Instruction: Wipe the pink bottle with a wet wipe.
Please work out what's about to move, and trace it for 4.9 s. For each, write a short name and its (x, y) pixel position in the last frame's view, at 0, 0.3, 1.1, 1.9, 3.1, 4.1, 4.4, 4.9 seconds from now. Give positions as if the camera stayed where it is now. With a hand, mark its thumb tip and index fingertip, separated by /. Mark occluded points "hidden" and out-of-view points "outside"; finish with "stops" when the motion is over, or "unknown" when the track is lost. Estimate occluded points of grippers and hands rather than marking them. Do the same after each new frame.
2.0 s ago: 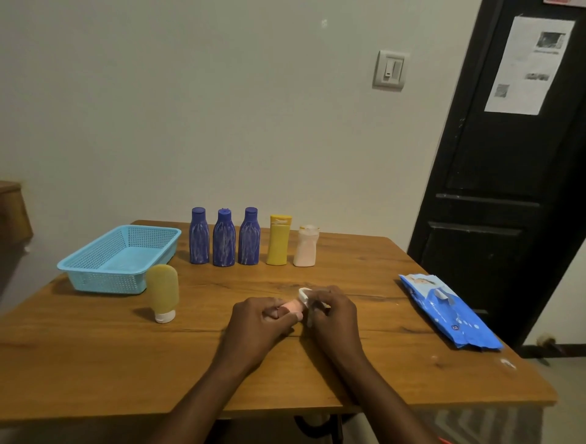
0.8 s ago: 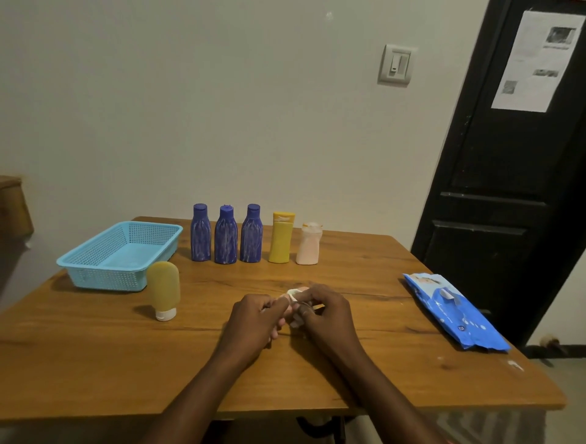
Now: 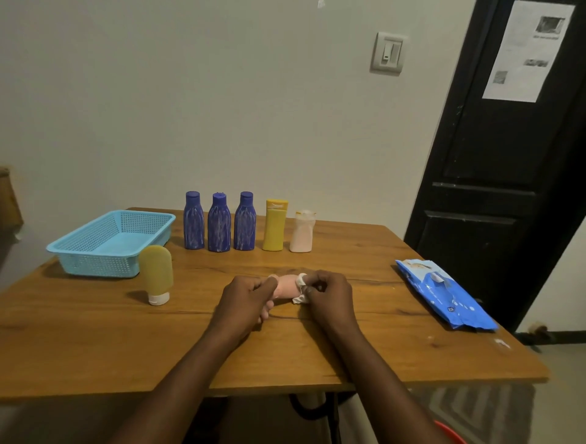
white wet wipe: (301, 287) (297, 280) (301, 281) (298, 287) (301, 284) (290, 289) (290, 289) (294, 298)
left hand: (274, 275)/(279, 297) (274, 275)/(280, 294) (287, 296)/(286, 275) (292, 306)/(285, 285) (287, 303)/(305, 299) (293, 299)/(294, 279) (293, 301)/(294, 287) (295, 288)/(287, 270)
right hand: (306, 286)/(299, 280) (302, 287)/(294, 277) (307, 287)/(296, 278) (304, 292)/(293, 286) (301, 286)/(295, 280) (296, 298)/(288, 283) (292, 298)/(289, 290) (296, 291)/(293, 282)

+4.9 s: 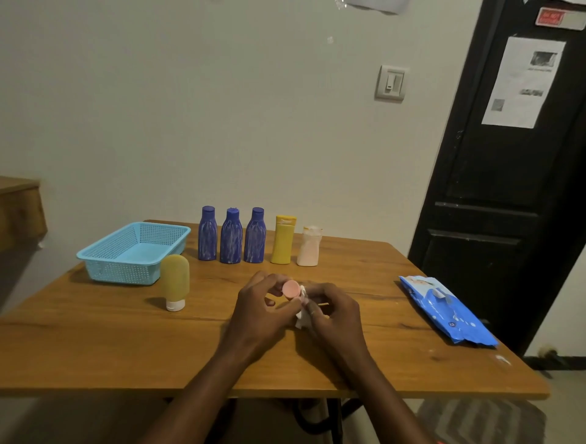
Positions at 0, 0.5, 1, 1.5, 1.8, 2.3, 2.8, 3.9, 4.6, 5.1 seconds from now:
pink squeeze bottle: (291, 292) (302, 299) (298, 306) (294, 313) (291, 311) (296, 308) (297, 308) (303, 293) (285, 293) (281, 289)
white wet wipe: (302, 307) (316, 297) (312, 307) (305, 305) (303, 301) (310, 313) (309, 312) (311, 310) (300, 313) (296, 308)
left hand: (303, 298)/(296, 281) (309, 307)/(304, 274) (309, 312)/(302, 291) (310, 318)/(304, 293) (307, 313)/(302, 298) (306, 314)/(296, 300) (306, 313)/(296, 302) (310, 304)/(298, 290) (282, 281)/(279, 262) (279, 280)/(274, 265)
right hand: (304, 301)/(302, 292) (320, 294)/(317, 287) (314, 303)/(307, 300) (311, 307)/(301, 304) (308, 311)/(298, 308) (314, 305)/(304, 299) (314, 304)/(306, 299) (318, 302)/(310, 287) (305, 310)/(299, 297) (300, 314)/(290, 306)

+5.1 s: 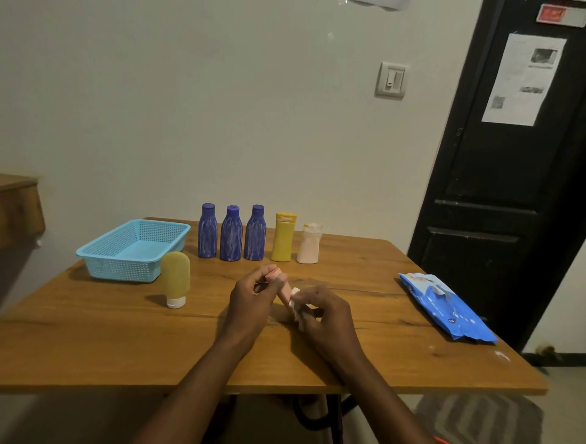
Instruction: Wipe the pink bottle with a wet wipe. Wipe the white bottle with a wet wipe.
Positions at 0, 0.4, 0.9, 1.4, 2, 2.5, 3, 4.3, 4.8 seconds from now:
pink squeeze bottle: (282, 287) (292, 283) (252, 279) (165, 292) (158, 293) stops
white wet wipe: (297, 305) (322, 320) (278, 301) (179, 298) (173, 309) (231, 285) (315, 268) (318, 273) (310, 323)
white bottle: (309, 244) (309, 244) (309, 244) (309, 244) (309, 244) (309, 244) (309, 244) (310, 253) (299, 294)
left hand: (280, 277)/(274, 263) (270, 269)/(270, 272) (231, 290)/(236, 292) (164, 316)/(157, 288) (160, 314)/(147, 292) (193, 262)/(182, 243) (298, 263)/(292, 247) (309, 260)/(303, 252) (287, 288)/(286, 279)
right hand: (301, 311)/(291, 303) (323, 302)/(316, 292) (267, 280)/(263, 269) (169, 289)/(175, 281) (167, 297)/(172, 284) (220, 278)/(232, 262) (320, 258)/(316, 256) (320, 264)/(318, 265) (312, 306)/(308, 304)

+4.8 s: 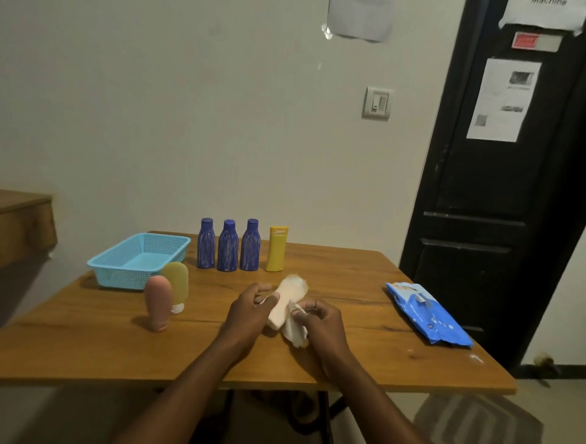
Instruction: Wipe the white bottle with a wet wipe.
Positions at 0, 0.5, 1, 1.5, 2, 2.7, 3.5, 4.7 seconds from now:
white wet wipe: (296, 327) (292, 337) (309, 301) (281, 314) (289, 300) (290, 293) (289, 284) (287, 295)
white bottle: (287, 300) (279, 322) (280, 317) (273, 319) (274, 304) stops
left hand: (275, 295)/(275, 287) (275, 307)/(276, 309) (286, 332)/(270, 300) (286, 330)/(274, 306) (288, 322)/(269, 294) (288, 321)/(275, 291) (287, 323)/(267, 288) (287, 323)/(272, 289)
right hand: (297, 311)/(294, 310) (291, 324)/(291, 322) (317, 302)/(314, 290) (287, 321)/(281, 306) (302, 305)/(292, 293) (295, 297)/(289, 278) (301, 279)/(283, 278) (292, 315)/(272, 309)

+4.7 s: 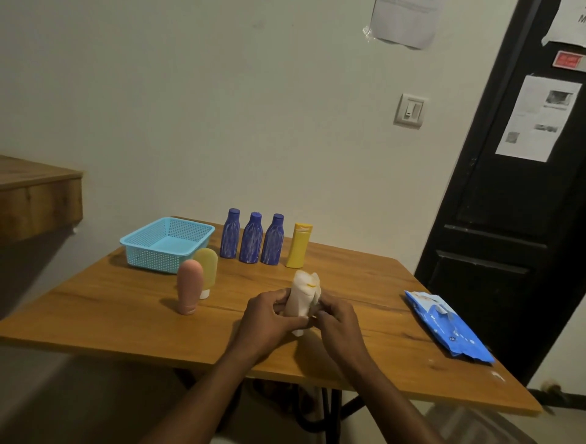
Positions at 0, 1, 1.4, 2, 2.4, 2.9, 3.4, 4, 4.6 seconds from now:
white wet wipe: (315, 292) (314, 280) (312, 302) (311, 292) (310, 281) (308, 309) (308, 306) (311, 311) (307, 304)
left hand: (315, 319)/(299, 284) (317, 319)/(308, 291) (304, 317)/(300, 282) (308, 304)/(304, 289) (306, 307)/(304, 293) (304, 306)/(302, 288) (303, 308)/(298, 282) (301, 309)/(301, 282) (304, 297)/(298, 282)
right hand: (319, 312)/(299, 303) (326, 281)/(296, 287) (324, 293)/(297, 293) (309, 299)/(304, 281) (321, 276)/(298, 281) (319, 297)/(311, 289) (315, 309)/(304, 290) (310, 319)/(295, 318) (303, 320)/(287, 309)

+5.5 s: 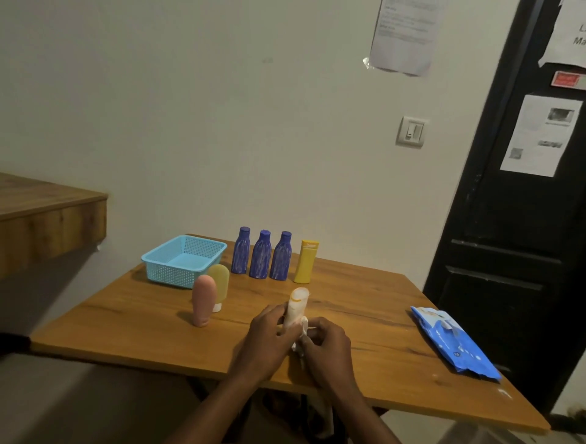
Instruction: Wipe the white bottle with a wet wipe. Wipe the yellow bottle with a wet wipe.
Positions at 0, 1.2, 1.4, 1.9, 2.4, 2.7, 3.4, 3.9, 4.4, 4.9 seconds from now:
white wet wipe: (303, 330) (197, 341) (215, 330) (302, 281) (335, 291) (325, 283) (317, 278) (325, 300) (337, 295) (310, 307)
white bottle: (296, 314) (183, 311) stops
yellow bottle with yellow cap: (306, 261) (306, 261) (306, 261) (306, 261) (306, 261) (306, 261) (315, 265) (317, 286) (317, 305) (319, 299)
left hand: (305, 320)/(299, 304) (178, 321)/(179, 283) (179, 307)/(163, 266) (288, 284)/(292, 266) (318, 290)/(303, 268) (316, 286)/(300, 267) (310, 282)/(304, 272) (322, 310)/(311, 298) (325, 331)/(314, 320) (303, 330)/(307, 323)
right hand: (299, 329)/(297, 322) (196, 335)/(194, 313) (216, 324)/(218, 302) (306, 276)/(302, 268) (336, 290)/(337, 283) (330, 281)/(325, 280) (322, 275)/(316, 276) (330, 298)/(321, 298) (341, 298)/(341, 290) (314, 337)/(311, 309)

